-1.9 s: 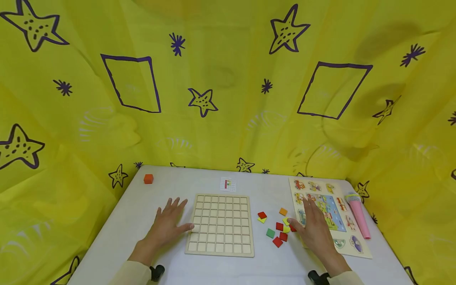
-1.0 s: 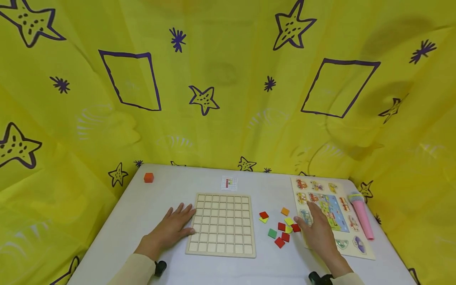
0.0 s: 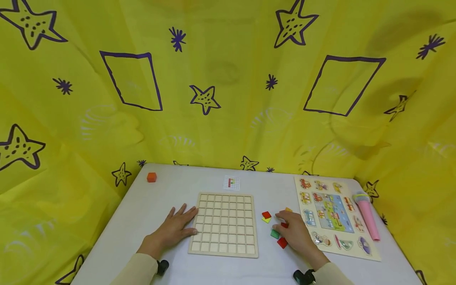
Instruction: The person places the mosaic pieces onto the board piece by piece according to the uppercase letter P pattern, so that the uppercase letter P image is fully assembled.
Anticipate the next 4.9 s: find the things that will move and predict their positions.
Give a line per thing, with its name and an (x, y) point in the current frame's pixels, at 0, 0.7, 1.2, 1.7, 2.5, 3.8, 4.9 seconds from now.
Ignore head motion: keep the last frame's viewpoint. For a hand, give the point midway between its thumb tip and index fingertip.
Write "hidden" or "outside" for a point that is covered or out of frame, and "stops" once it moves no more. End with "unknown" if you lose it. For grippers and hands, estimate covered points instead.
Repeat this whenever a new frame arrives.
yellow square mosaic tile: (266, 220) (269, 218) (267, 220) (267, 219) (263, 221) (275, 216) (274, 212)
right hand: (279, 221) (272, 224) (270, 222) (273, 226) (267, 223) (277, 219) (276, 213)

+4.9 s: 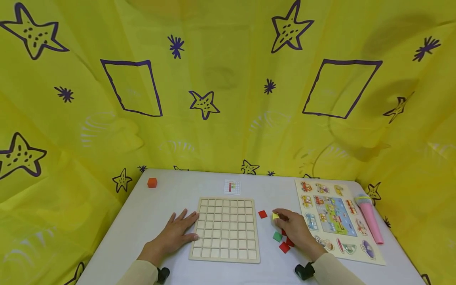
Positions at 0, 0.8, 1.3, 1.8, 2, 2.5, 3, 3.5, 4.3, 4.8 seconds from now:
yellow square mosaic tile: (275, 216) (260, 203) (242, 203) (239, 206) (237, 209) stops
right hand: (278, 217) (263, 205) (245, 204) (241, 207) (240, 210) (239, 212) (240, 213) (240, 212) (242, 208) (263, 201)

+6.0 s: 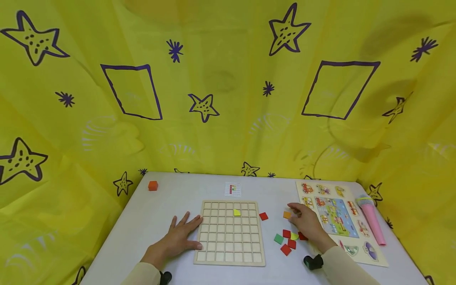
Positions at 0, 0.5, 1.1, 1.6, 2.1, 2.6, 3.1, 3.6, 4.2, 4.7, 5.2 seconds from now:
orange square mosaic tile: (287, 215) (287, 214) (286, 210) (267, 201) (245, 201) (234, 206) (230, 209) stops
right hand: (292, 213) (292, 216) (291, 211) (273, 201) (250, 203) (238, 208) (234, 212) (234, 214) (234, 211) (239, 206) (268, 203)

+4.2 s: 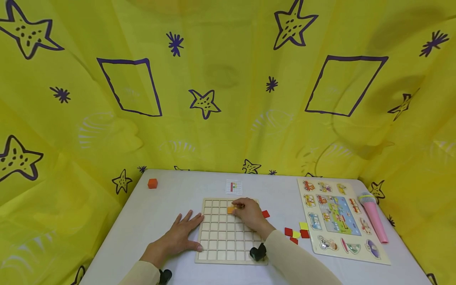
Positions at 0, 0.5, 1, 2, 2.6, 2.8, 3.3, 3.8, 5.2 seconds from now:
red square mosaic tile: (266, 214) (266, 214) (266, 214) (265, 214) (265, 213) (266, 210) (266, 205) (254, 201) (229, 201)
right hand: (235, 210) (240, 205) (270, 201) (270, 213) (270, 215) (272, 212) (272, 205) (260, 201) (233, 203)

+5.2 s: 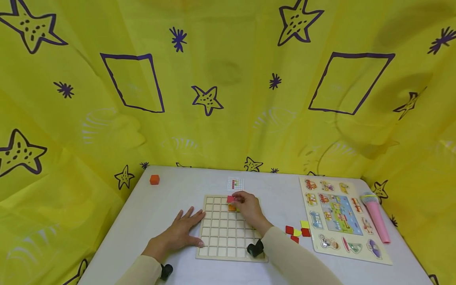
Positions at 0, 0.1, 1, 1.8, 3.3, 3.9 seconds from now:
red square mosaic tile: (231, 199) (229, 200) (224, 207) stops
right hand: (235, 200) (234, 202) (228, 209) (229, 207) (289, 225) (290, 248)

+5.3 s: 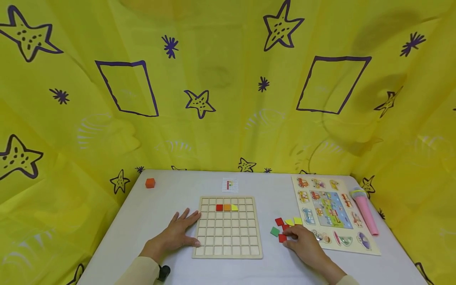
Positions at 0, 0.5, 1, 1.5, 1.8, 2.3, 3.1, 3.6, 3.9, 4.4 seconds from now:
red square mosaic tile: (282, 237) (281, 236) (280, 236) (280, 227) (276, 219) (259, 209) (228, 208) (223, 209) (220, 210) (220, 213)
right hand: (286, 241) (286, 233) (284, 239) (284, 230) (281, 220) (264, 210) (232, 210) (227, 211) (224, 213) (224, 215)

